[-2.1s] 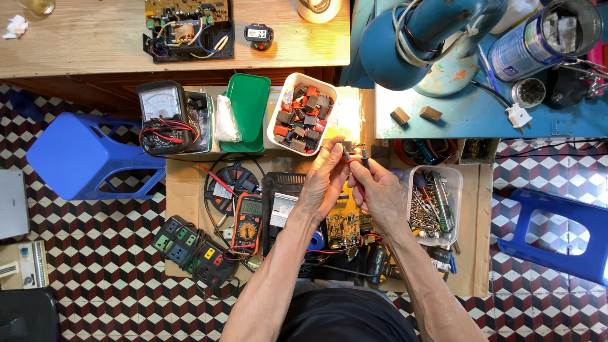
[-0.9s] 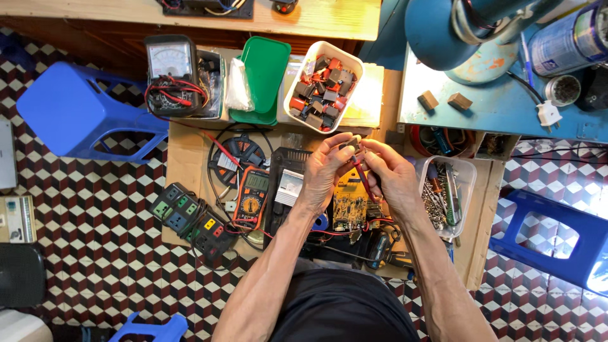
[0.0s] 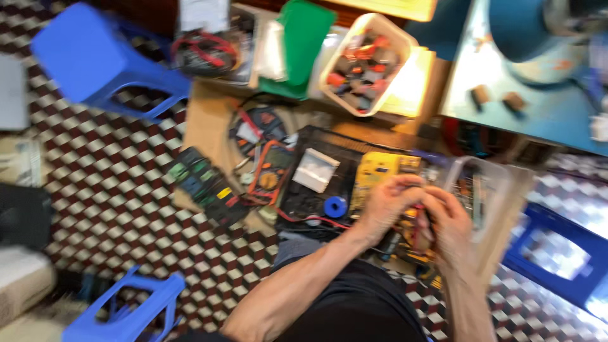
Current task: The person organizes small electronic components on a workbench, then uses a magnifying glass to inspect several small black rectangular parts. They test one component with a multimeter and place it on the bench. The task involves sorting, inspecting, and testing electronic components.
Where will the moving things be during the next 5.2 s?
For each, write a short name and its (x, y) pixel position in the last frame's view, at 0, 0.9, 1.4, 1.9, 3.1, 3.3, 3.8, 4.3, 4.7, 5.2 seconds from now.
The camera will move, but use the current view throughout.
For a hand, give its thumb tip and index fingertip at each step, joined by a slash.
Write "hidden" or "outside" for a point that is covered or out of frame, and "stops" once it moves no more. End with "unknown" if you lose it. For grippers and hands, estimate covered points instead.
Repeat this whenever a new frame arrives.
dark rectangular capacitor: hidden (402, 186) (389, 189) (354, 200) (334, 205) (333, 205) stops
red and black multimeter probes: (422, 220) (411, 217) (400, 219) (365, 226) (341, 237) (339, 236) (337, 235) stops
left hand: (419, 191)/(422, 181) (405, 193)/(409, 180) (391, 196)/(394, 182) (354, 208)/(359, 194) (332, 213)/(341, 198) (331, 213)/(340, 198) stops
right hand: (429, 196)/(426, 189) (419, 197)/(416, 188) (406, 198)/(401, 189) (371, 211)/(368, 201) (350, 218)/(350, 207) (349, 218)/(348, 206) stops

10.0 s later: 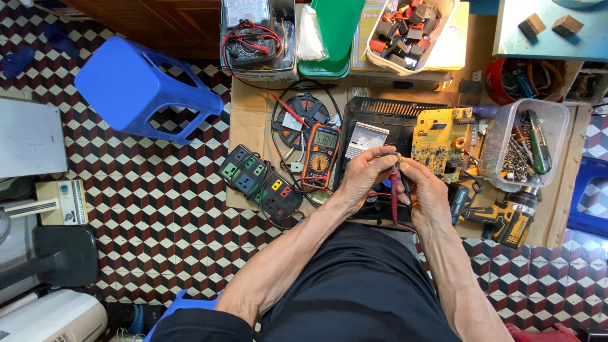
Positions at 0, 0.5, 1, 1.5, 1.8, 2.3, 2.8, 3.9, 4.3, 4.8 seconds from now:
dark rectangular capacitor: (390, 155) (390, 156) (392, 155) (474, 81) (536, 25) outside outside stops
dark rectangular capacitor: (532, 26) (532, 26) (532, 26) (532, 26) (532, 26) (532, 26) (532, 26) (518, 28) (506, 35) (526, 33)
red and black multimeter probes: (399, 185) (399, 186) (401, 186) (439, 190) (462, 192) (462, 185) (463, 179) (457, 178) stops
left hand: (390, 159)/(393, 150) (391, 159)/(393, 151) (390, 159)/(394, 151) (441, 134)/(433, 128) (523, 46)/(507, 26) (511, 16)/(498, 1) (511, 53)/(498, 23) (519, 41)/(526, 10) (515, 50)/(512, 18) (528, 51)/(531, 13)
right hand: (405, 166)/(401, 158) (406, 166)/(401, 158) (405, 168)/(400, 160) (441, 167)/(437, 159) (469, 172)/(458, 170) (468, 168)/(453, 165) (469, 162)/(453, 161) (462, 160)/(445, 159) stops

